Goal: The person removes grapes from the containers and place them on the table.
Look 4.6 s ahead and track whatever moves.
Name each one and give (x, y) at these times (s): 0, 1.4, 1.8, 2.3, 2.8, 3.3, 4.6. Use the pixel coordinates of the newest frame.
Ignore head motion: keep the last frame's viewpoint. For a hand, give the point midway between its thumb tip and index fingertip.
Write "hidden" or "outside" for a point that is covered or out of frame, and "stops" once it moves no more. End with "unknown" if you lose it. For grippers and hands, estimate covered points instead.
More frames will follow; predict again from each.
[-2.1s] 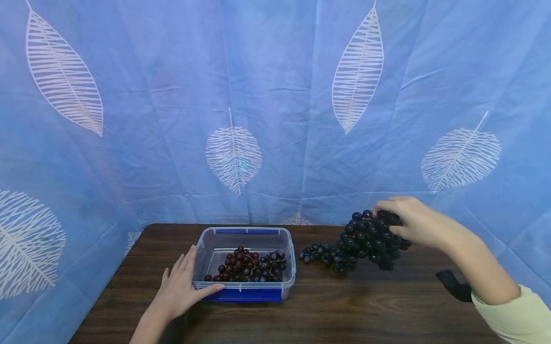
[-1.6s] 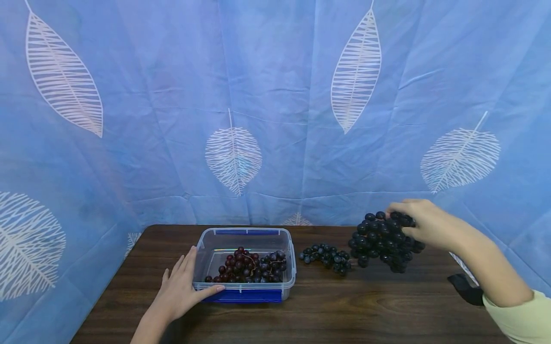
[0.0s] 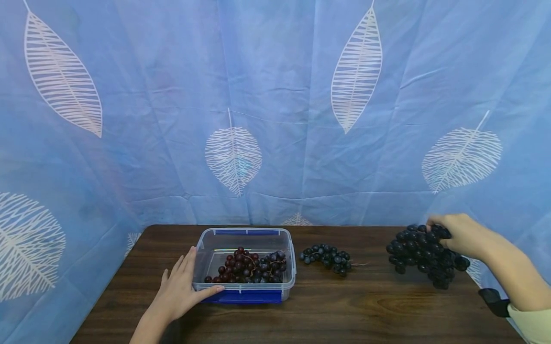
large black grape bunch: (425, 253) (406, 258) (400, 259) stops
right hand: (442, 239) (412, 242) (407, 243) (401, 240) (399, 239) (401, 235) (351, 231)

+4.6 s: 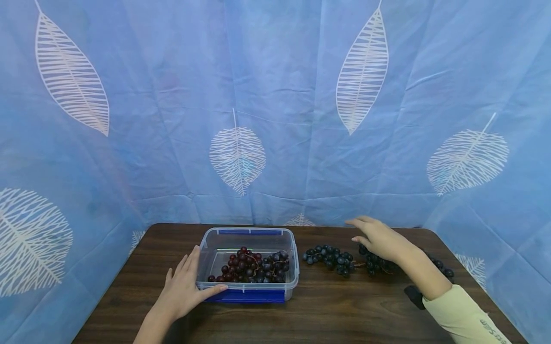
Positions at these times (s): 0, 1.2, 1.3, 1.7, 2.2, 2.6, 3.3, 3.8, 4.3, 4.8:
right hand: (355, 232) (300, 235) (298, 235) (293, 238) (285, 241) (280, 252) (276, 270) (274, 278) (272, 276) (273, 273)

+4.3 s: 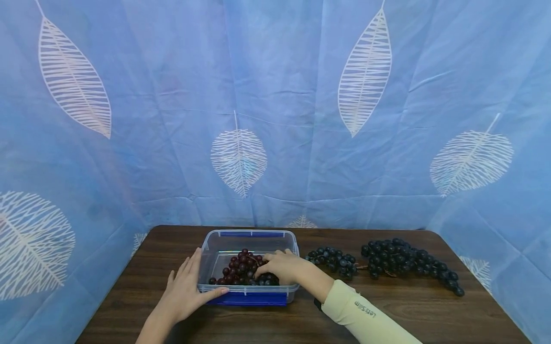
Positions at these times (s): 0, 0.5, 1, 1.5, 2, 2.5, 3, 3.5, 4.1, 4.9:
purple grape bunch: (270, 275) (270, 275) (268, 275) (267, 275) (266, 272) (265, 269) (266, 264) (264, 260) (264, 256) (268, 255)
right hand: (274, 278) (275, 275) (273, 274) (275, 277) (275, 276) (273, 271) (274, 267) (274, 260) (275, 255) (278, 252)

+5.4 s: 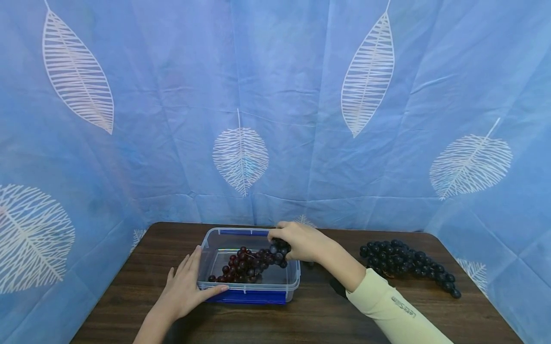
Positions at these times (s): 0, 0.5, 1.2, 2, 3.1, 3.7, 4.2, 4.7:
purple grape bunch: (276, 253) (283, 253) (293, 255) (306, 259) (320, 264) (325, 268) (328, 274) (331, 278)
right hand: (283, 253) (289, 251) (300, 252) (315, 260) (328, 265) (335, 268) (339, 274) (340, 280)

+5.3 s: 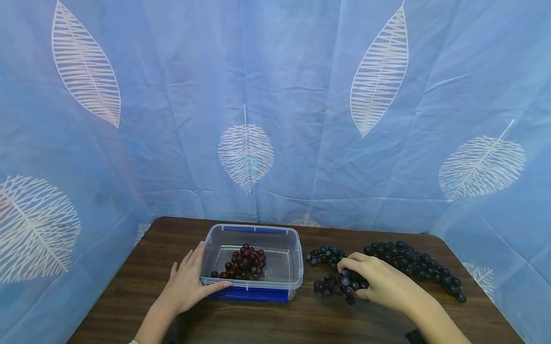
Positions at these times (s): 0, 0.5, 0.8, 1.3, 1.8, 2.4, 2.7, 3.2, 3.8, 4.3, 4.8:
purple grape bunch: (343, 285) (340, 295) (341, 303) (344, 306) (345, 309) (344, 317) (343, 320) (346, 327) stops
right hand: (351, 287) (350, 296) (349, 300) (351, 305) (349, 311) (352, 314) (349, 313) (347, 309) (339, 295) (326, 280) (312, 270)

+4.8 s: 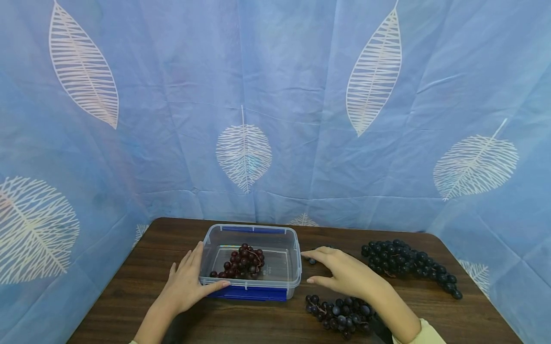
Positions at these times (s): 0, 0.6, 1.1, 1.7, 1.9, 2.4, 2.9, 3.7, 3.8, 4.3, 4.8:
right hand: (310, 268) (293, 262) (282, 262) (272, 265) (268, 266) (258, 269) (255, 270) (246, 265) stops

